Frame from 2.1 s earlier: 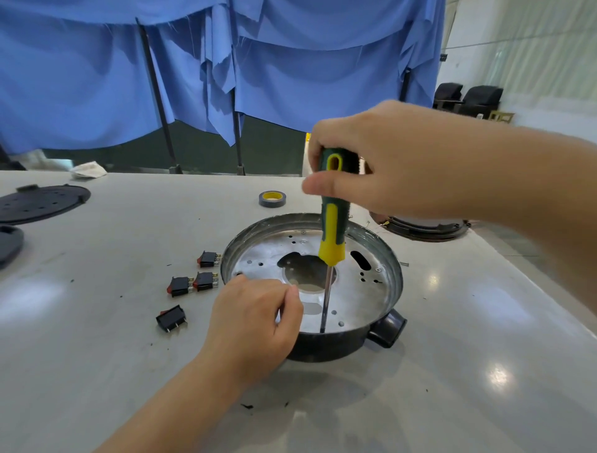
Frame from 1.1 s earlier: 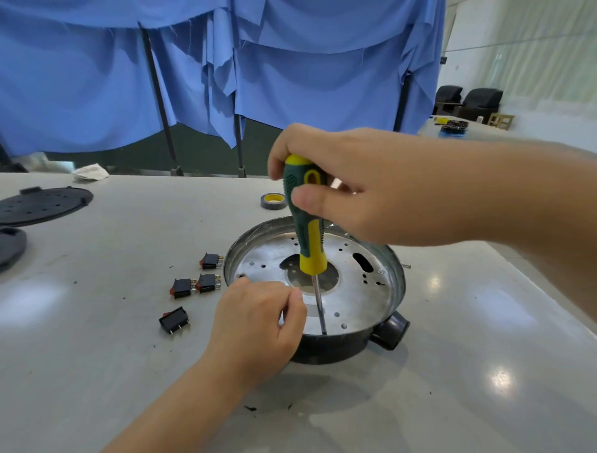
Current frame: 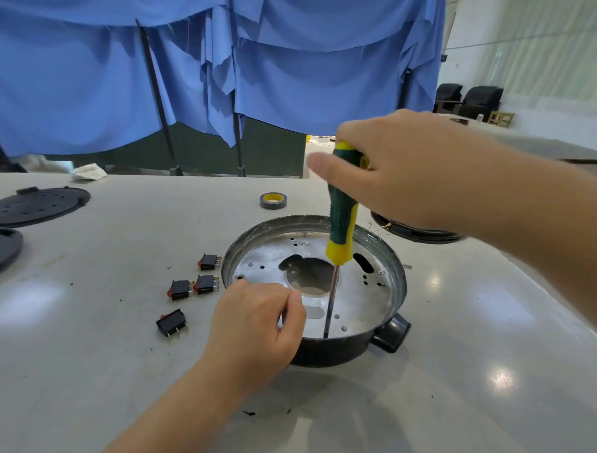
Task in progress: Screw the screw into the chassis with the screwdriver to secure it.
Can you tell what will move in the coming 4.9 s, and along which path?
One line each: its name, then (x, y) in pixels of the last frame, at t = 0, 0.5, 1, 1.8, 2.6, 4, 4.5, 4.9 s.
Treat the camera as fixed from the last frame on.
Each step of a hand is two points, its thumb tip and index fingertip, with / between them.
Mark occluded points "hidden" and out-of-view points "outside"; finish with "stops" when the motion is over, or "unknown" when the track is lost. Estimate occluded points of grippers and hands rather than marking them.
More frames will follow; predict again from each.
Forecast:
green and yellow screwdriver: (341, 235) (336, 236) (326, 238) (325, 240) (330, 238) (328, 245) (337, 244) (353, 239)
right hand: (306, 156)/(360, 175) (299, 148)/(346, 174) (309, 163)/(316, 168) (290, 177)/(350, 176) (316, 183)/(312, 176) (302, 159)/(350, 182) (303, 153)/(395, 169) (344, 148)/(391, 197)

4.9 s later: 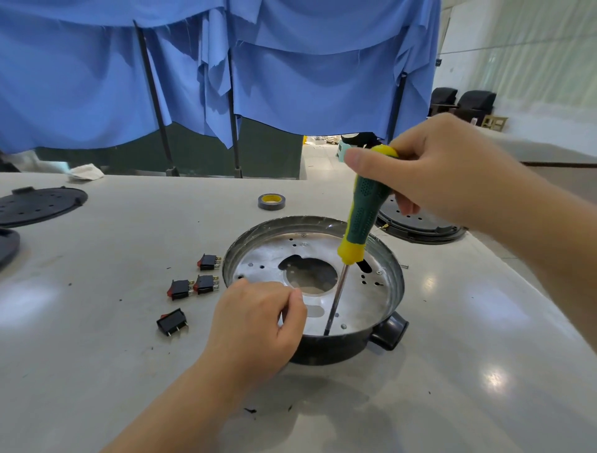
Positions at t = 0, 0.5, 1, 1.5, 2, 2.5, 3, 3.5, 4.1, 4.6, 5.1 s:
green and yellow screwdriver: (355, 237) (421, 178) (422, 226) (417, 264) (411, 268) (404, 272) stops
left hand: (297, 288)/(275, 321) (297, 287)/(272, 324) (263, 265)/(274, 288) (236, 252)/(256, 268) (218, 255)/(237, 249) (206, 297)/(244, 282) (215, 293)/(235, 293) (261, 319)/(268, 323) (302, 345)/(277, 323) (326, 344)/(300, 335) (302, 340)/(286, 323)
right hand: (345, 150)/(390, 198) (459, 83)/(439, 121) (397, 228)/(414, 243) (395, 267)/(412, 260) (397, 270)/(394, 266) (392, 285)/(390, 287) (403, 269)/(390, 269) (407, 258)/(400, 251) (410, 246)/(400, 240) (378, 262)/(366, 257) (359, 281)/(345, 281)

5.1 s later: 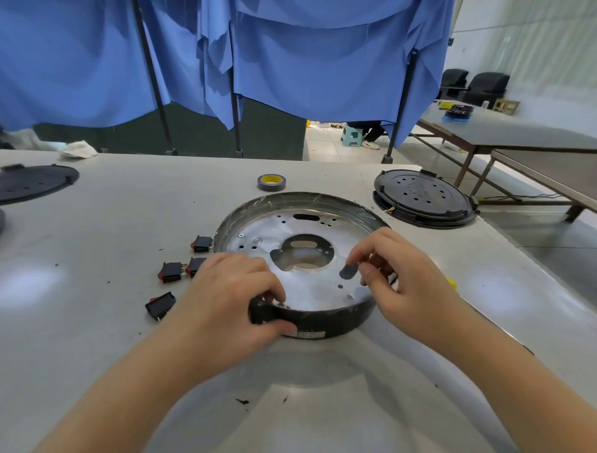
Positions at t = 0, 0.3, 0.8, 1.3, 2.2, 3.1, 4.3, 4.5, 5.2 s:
round black chassis with metal plate: (304, 262) (307, 262) (301, 238) (275, 199) (268, 194) (274, 195) (288, 209) (292, 213) (310, 262)
small metal nut: hidden (366, 251) (334, 276) (298, 304) (274, 241) (279, 243) hidden hidden hidden
left hand: (299, 327)/(282, 309) (291, 325)/(276, 314) (294, 275)/(278, 270) (251, 228)/(231, 236) (216, 205)/(224, 219) (227, 210)/(231, 222) (267, 239)/(243, 248) (275, 245)/(248, 256) (322, 310)/(303, 308)
right hand: (362, 265)/(347, 265) (374, 248)/(372, 239) (363, 257)/(358, 259) (303, 305)/(303, 301) (275, 249)/(284, 245) (275, 248)/(291, 241) (283, 275)/(273, 276) (285, 283)/(281, 288) (341, 337)/(333, 332)

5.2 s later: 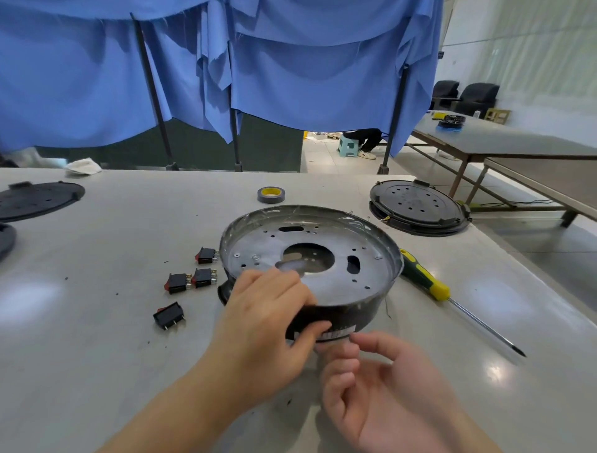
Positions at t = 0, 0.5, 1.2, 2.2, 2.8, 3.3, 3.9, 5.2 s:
long silver screw: hidden hidden hidden hidden hidden (327, 308) (309, 320) (309, 317)
left hand: (323, 315)/(305, 313) (328, 339)/(307, 334) (325, 302)/(295, 332) (321, 299)/(289, 332) (319, 299)/(288, 333) (315, 310)/(286, 336) (306, 303)/(305, 312) (312, 304)/(316, 297)
right hand: (341, 340)/(333, 336) (363, 344)/(340, 336) (408, 265)/(417, 254) (403, 249)/(410, 234) (396, 245)/(398, 243) (322, 293)/(322, 298) (309, 307)/(303, 310) (408, 264)/(434, 248)

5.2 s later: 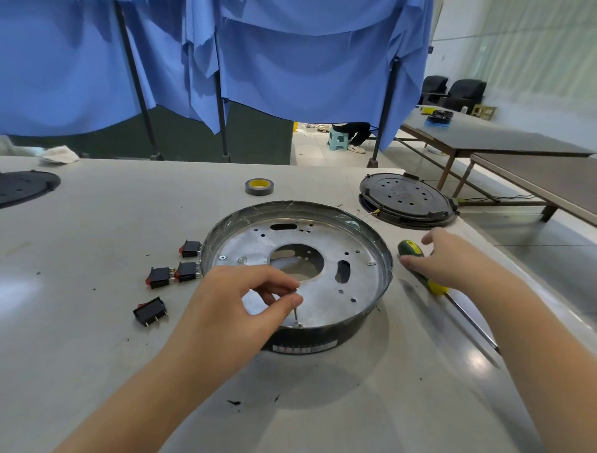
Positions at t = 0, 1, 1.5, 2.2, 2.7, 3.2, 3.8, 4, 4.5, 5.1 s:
green and yellow screwdriver: (436, 285) (382, 217) (338, 204) (350, 214) (347, 216) (348, 215) (341, 208) (326, 191) (335, 192) (340, 193)
long silver screw: (296, 313) (295, 318) (294, 313) (299, 314) (297, 318) (300, 324) stops
left hand: (299, 299)/(304, 292) (297, 301)/(301, 294) (297, 300)/(303, 294) (307, 304)/(314, 291) (299, 302)/(305, 306) (308, 317)/(312, 320) (310, 318)/(304, 320) (313, 322)/(302, 323) (309, 323)/(308, 324) (306, 326)/(300, 320)
right hand: (397, 257)/(423, 241) (393, 181)/(381, 188) (338, 161)/(350, 142) (358, 172)/(374, 151) (357, 172)/(371, 153) (357, 171)/(370, 152) (343, 161)/(352, 145) (311, 149)/(314, 129) (316, 159)/(324, 141) (323, 162)/(330, 143)

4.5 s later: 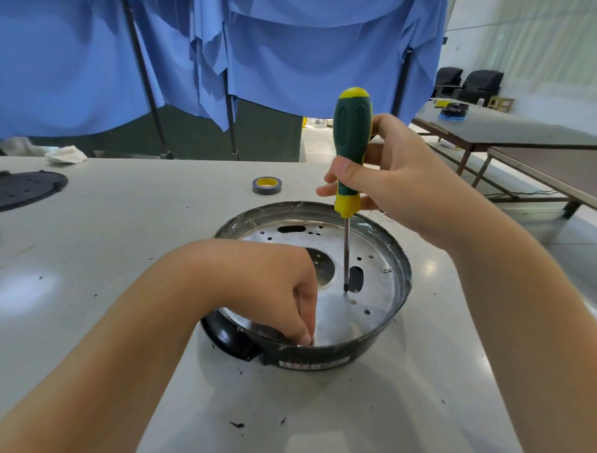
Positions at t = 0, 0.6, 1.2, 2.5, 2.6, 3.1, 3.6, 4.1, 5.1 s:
green and yellow screwdriver: (348, 194) (353, 196) (326, 209) (333, 227) (334, 226) (332, 224) (330, 227) stops
left hand: (319, 338)/(318, 339) (316, 341)/(309, 334) (314, 337)/(299, 327) (312, 335)/(297, 323) (311, 337)/(297, 322) (312, 332)/(296, 320) (358, 269)/(347, 216) (336, 244)/(359, 180) (356, 236)/(348, 188)
right hand: (327, 158)/(336, 138) (335, 162)/(343, 139) (317, 166)/(315, 147) (350, 210)/(299, 171) (350, 208)/(298, 169) (302, 234)/(308, 163) (272, 195)/(311, 185) (344, 143)/(326, 60) (296, 166)/(321, 109)

